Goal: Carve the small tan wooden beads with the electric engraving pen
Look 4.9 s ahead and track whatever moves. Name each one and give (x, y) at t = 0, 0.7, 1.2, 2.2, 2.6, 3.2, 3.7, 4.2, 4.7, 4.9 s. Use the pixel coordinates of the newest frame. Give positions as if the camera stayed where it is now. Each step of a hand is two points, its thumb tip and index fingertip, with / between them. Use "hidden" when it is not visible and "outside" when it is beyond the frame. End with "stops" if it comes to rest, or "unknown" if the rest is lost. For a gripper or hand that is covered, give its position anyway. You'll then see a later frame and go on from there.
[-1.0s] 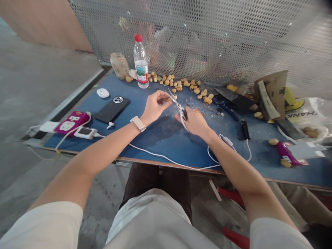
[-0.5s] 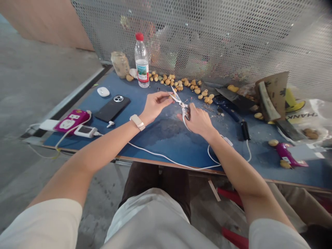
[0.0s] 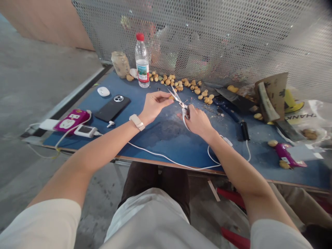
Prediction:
silver metal scissors: (182, 104) (185, 101) (185, 100) (209, 92) (186, 101) (182, 105) (183, 107) (188, 101) (184, 105) (184, 106)
left hand: (175, 102)/(171, 97) (175, 97)/(167, 96) (175, 96)/(167, 93) (171, 97)/(163, 92) (173, 95)/(168, 93) (173, 88)/(171, 98) (173, 88)/(167, 99) (173, 86)/(168, 95) (175, 92)/(170, 96) (175, 92)/(169, 97)
right hand: (177, 114)/(185, 113) (180, 110)/(186, 111) (180, 109)/(186, 112) (196, 94)/(194, 98) (183, 110)/(188, 110) (177, 114)/(185, 113) (178, 114)/(186, 116) (182, 109)/(188, 114) (178, 112)/(186, 115) (178, 112)/(186, 116)

